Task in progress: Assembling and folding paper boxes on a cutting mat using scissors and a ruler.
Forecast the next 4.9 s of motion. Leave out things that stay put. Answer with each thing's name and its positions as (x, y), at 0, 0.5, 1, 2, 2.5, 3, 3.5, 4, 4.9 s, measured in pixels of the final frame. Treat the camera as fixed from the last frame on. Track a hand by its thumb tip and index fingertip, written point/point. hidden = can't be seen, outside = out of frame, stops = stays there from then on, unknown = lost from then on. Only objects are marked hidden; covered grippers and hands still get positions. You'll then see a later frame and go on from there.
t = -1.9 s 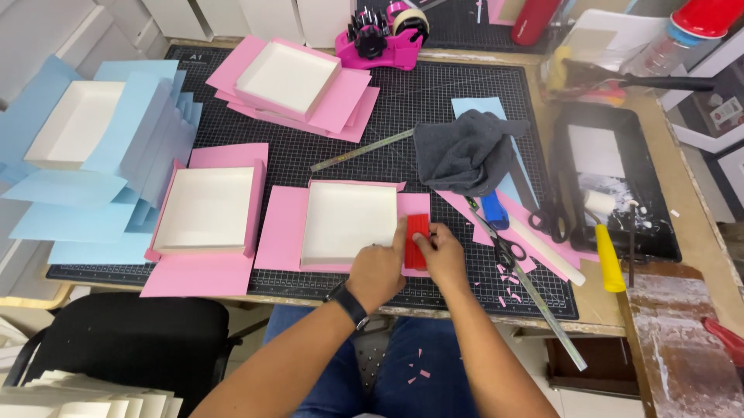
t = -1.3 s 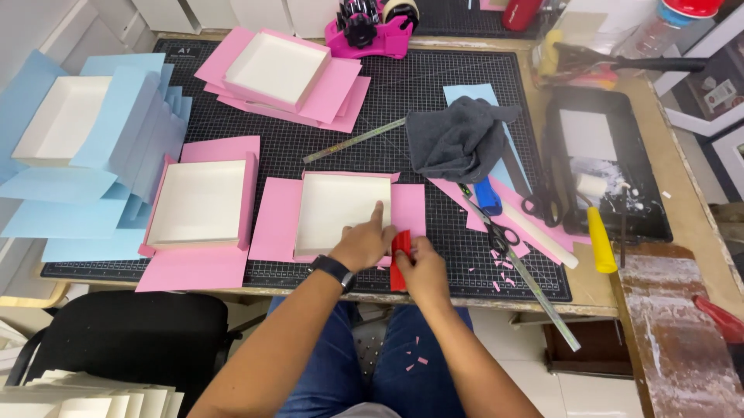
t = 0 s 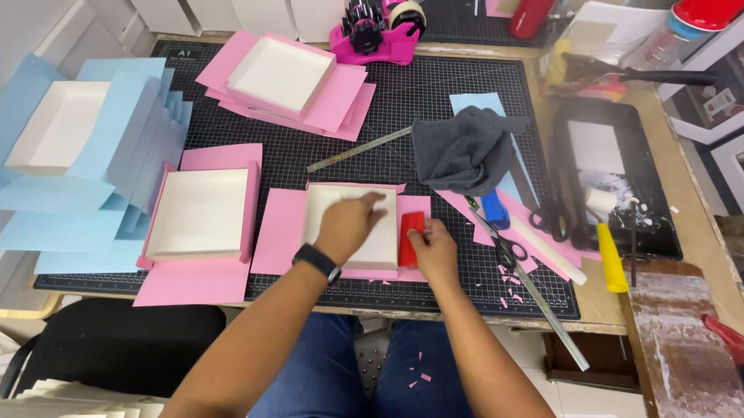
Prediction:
white box with pink paper flaps: (352, 228) (351, 229) (348, 230) (348, 230) (351, 227) (349, 238) (349, 258) (350, 258) (355, 262)
red plastic scraper: (410, 239) (414, 210) (408, 192) (416, 173) (423, 178) (393, 174) stops
black-handled scissors with silver blades: (499, 240) (499, 240) (499, 240) (499, 240) (499, 240) (500, 247) (474, 288) (456, 291) (446, 288)
left hand: (381, 216)/(383, 194) (398, 192)/(400, 197) (379, 213)/(386, 210) (385, 224)/(389, 210) (378, 223)/(388, 209) (409, 261)/(429, 250) (419, 270)/(436, 238) (419, 269)/(436, 236) (420, 259)/(429, 262)
right hand: (410, 229)/(417, 226) (415, 209)/(419, 207) (407, 190)/(412, 186) (410, 192)/(413, 183) (434, 195)/(443, 178) (509, 264)/(520, 255) (477, 313)/(492, 305) (460, 312)/(476, 310) (438, 311)/(460, 304)

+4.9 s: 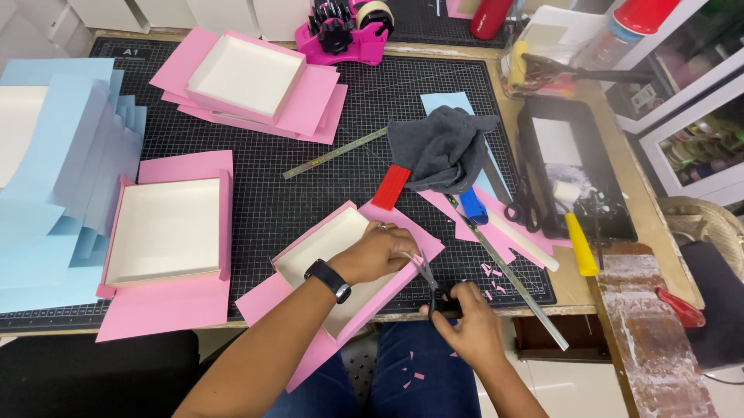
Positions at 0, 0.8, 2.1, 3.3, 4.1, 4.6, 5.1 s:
white box with pink paper flaps: (343, 271) (344, 273) (350, 278) (343, 243) (352, 262) (353, 266) (344, 279)
black-handled scissors with silver blades: (435, 288) (435, 283) (389, 240) (456, 271) (417, 311) (411, 310) (455, 284)
left hand: (408, 262)/(418, 264) (410, 269)/(415, 269) (357, 216)/(361, 179) (371, 298)/(380, 278) (390, 313)/(389, 308) (391, 316)/(384, 313) (347, 352)/(367, 323)
right hand: (431, 311)/(450, 302) (434, 301)/(446, 304) (399, 255)/(405, 257) (451, 282)/(458, 289) (415, 336)/(440, 314) (418, 322)/(435, 319) (453, 307)/(474, 309)

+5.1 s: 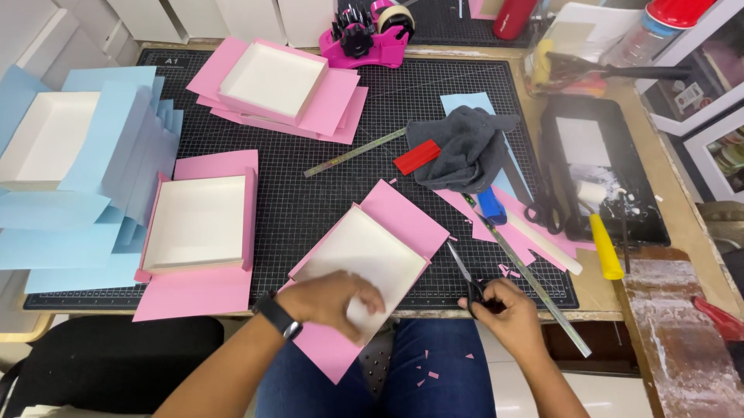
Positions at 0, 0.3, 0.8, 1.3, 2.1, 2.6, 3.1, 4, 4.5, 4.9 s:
white box with pink paper flaps: (359, 272) (358, 273) (355, 272) (354, 272) (357, 272) (359, 282) (360, 284) (376, 280) (379, 282) (370, 278)
black-handled scissors with silver blades: (471, 282) (471, 285) (469, 298) (454, 291) (466, 289) (441, 290) (449, 290) (402, 238) (401, 234) (426, 220)
left hand: (361, 342)/(380, 315) (403, 258)/(434, 250) (426, 270)/(440, 241) (420, 281)/(440, 238) (421, 271)/(430, 268) (412, 271)/(430, 275) (420, 272)/(435, 277) (373, 219)/(379, 186) (374, 216)/(374, 184) (382, 218)/(386, 181)
right hand: (468, 306)/(489, 308) (475, 310)/(493, 311) (468, 326)/(492, 318) (455, 318)/(483, 312) (464, 316)/(484, 318) (433, 313)/(460, 300) (450, 308)/(462, 311) (414, 262)/(431, 254) (414, 256)/(426, 251) (435, 242)/(440, 243)

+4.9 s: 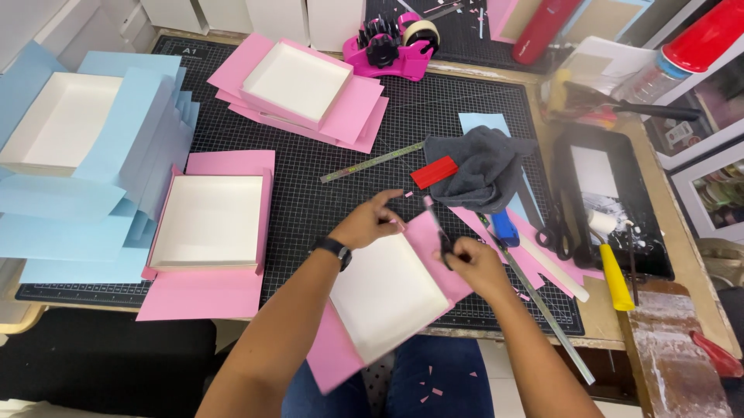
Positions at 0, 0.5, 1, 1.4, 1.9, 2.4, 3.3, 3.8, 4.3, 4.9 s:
white box with pink paper flaps: (382, 290) (370, 275) (370, 259) (377, 266) (386, 278) (385, 280) (249, 264) (217, 265) (182, 267) (347, 257)
black-handled scissors with silver blades: (443, 237) (512, 292) (486, 318) (460, 332) (438, 328) (434, 328) (512, 287) (518, 288) stops
left hand: (399, 231)/(405, 194) (445, 300)/(431, 281) (422, 306)/(421, 294) (423, 318)/(413, 313) (424, 335)/(418, 332) (424, 337)/(413, 335) (239, 368)/(240, 344) unknown
right hand: (447, 259)/(453, 260) (511, 300)/(496, 317) (496, 326)/(475, 348) (447, 361)/(468, 354) (433, 355)/(462, 334) (444, 345)/(458, 342) (512, 309)/(514, 306) (295, 324)/(299, 290) (441, 259)/(467, 236) (426, 257)/(459, 231)

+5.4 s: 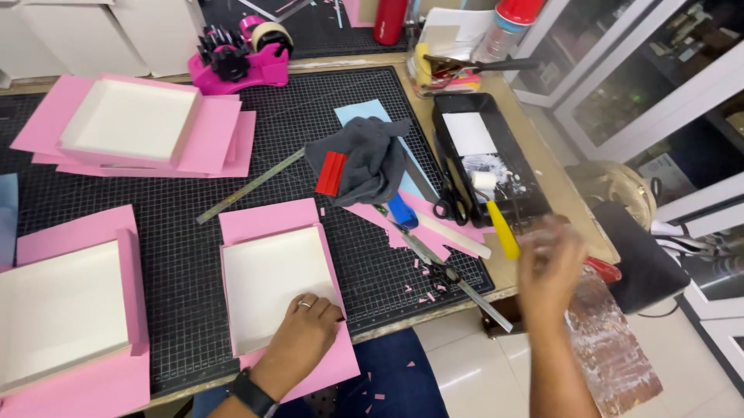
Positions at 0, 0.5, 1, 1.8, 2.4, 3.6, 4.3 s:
white box with pink paper flaps: (280, 290) (289, 283) (289, 282) (290, 286) (296, 283) (299, 282) (291, 288)
thin dark glue brush: (517, 223) (521, 227) (564, 202) (536, 172) (551, 165) (359, 232) (367, 234)
left hand: (338, 326)/(341, 320) (347, 279)/(322, 241) (357, 273)/(331, 232) (244, 302)/(205, 273) (240, 297)/(222, 272) (327, 238)/(284, 194) (307, 231)/(275, 189)
right hand: (525, 245)/(536, 228) (511, 230)/(513, 214) (574, 205)/(569, 204) (542, 160)/(533, 164) (546, 160)/(546, 160) (369, 238)/(353, 236) (381, 241)/(367, 235)

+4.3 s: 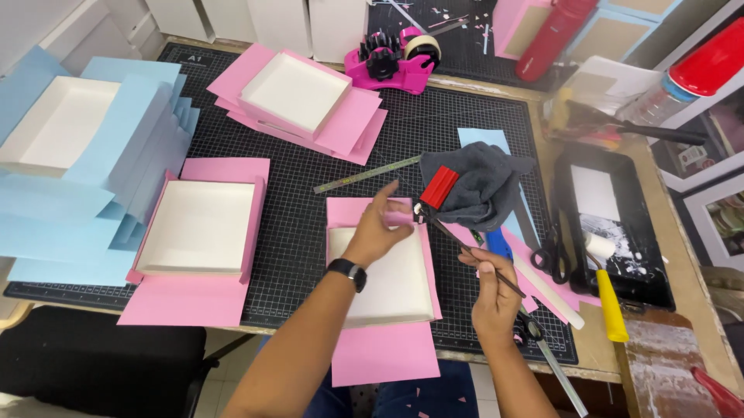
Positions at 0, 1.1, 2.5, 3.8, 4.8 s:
white box with pink paper flaps: (379, 275) (376, 273) (349, 288) (389, 287) (389, 291)
thin dark glue brush: (471, 252) (385, 250) (561, 311) (387, 269) (416, 268)
left hand: (412, 229)/(395, 182) (336, 242)/(316, 194) (369, 243)/(402, 198) (346, 253)/(324, 207) (347, 257)/(330, 209)
right hand: (487, 263)/(474, 253) (396, 256)/(383, 249) (583, 328)/(574, 318) (400, 282)/(389, 269) (431, 276)/(416, 268)

